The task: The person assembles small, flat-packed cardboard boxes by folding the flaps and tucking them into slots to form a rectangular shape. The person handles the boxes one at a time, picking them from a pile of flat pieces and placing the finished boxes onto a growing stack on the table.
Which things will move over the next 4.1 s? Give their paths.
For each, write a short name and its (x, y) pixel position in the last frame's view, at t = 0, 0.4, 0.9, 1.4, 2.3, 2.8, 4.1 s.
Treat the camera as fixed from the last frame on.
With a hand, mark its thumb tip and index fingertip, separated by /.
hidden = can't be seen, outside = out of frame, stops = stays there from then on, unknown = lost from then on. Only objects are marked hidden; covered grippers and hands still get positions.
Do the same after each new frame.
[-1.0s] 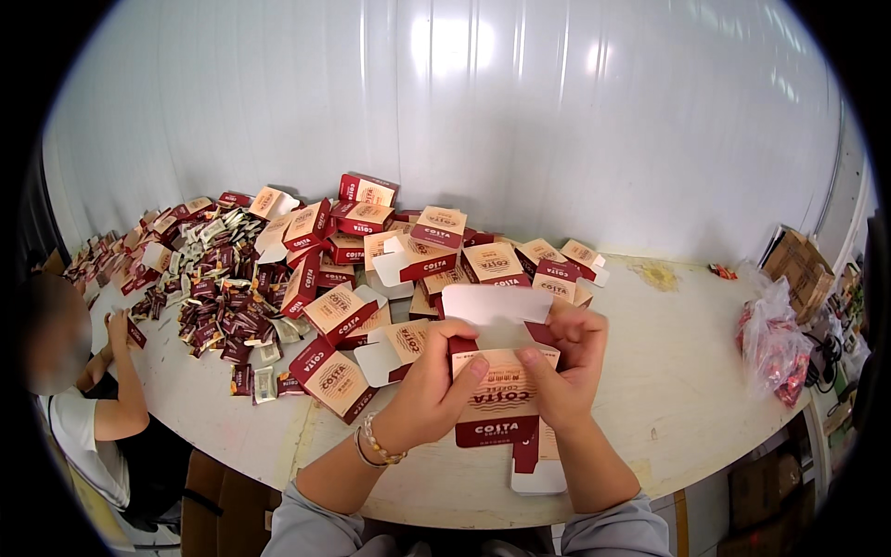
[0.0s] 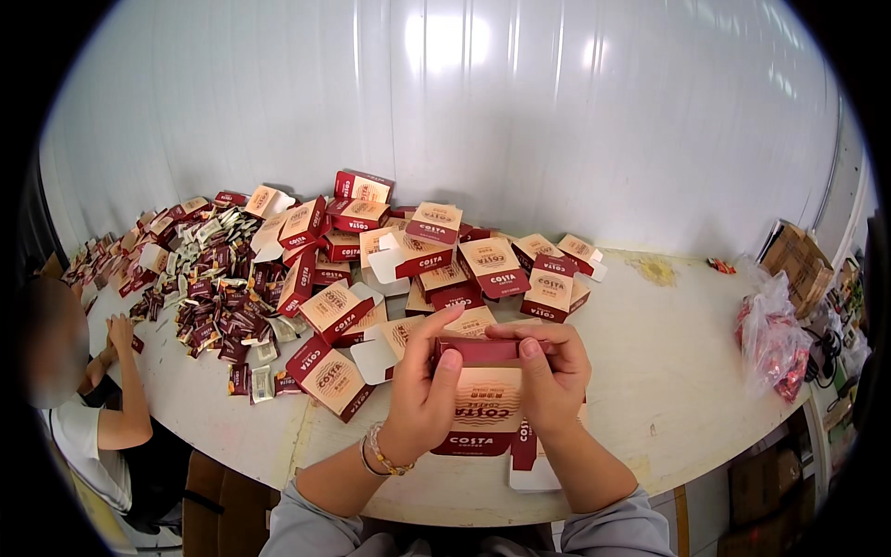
maroon and tan Costa coffee box: (480, 397) (485, 400) (477, 402) (485, 397) (488, 410) (494, 414) (381, 194)
left hand: (456, 353)/(453, 310) (459, 358)/(472, 332) (450, 353)/(465, 331) (470, 373)/(481, 359) (475, 384)/(479, 362) (456, 377)/(473, 365) (533, 474)/(556, 422)
right hand: (517, 347)/(520, 333) (512, 349)/(523, 343) (506, 355)/(517, 350) (539, 354)/(529, 370) (515, 353)/(528, 361) (511, 354)/(525, 363) (568, 336)/(590, 300)

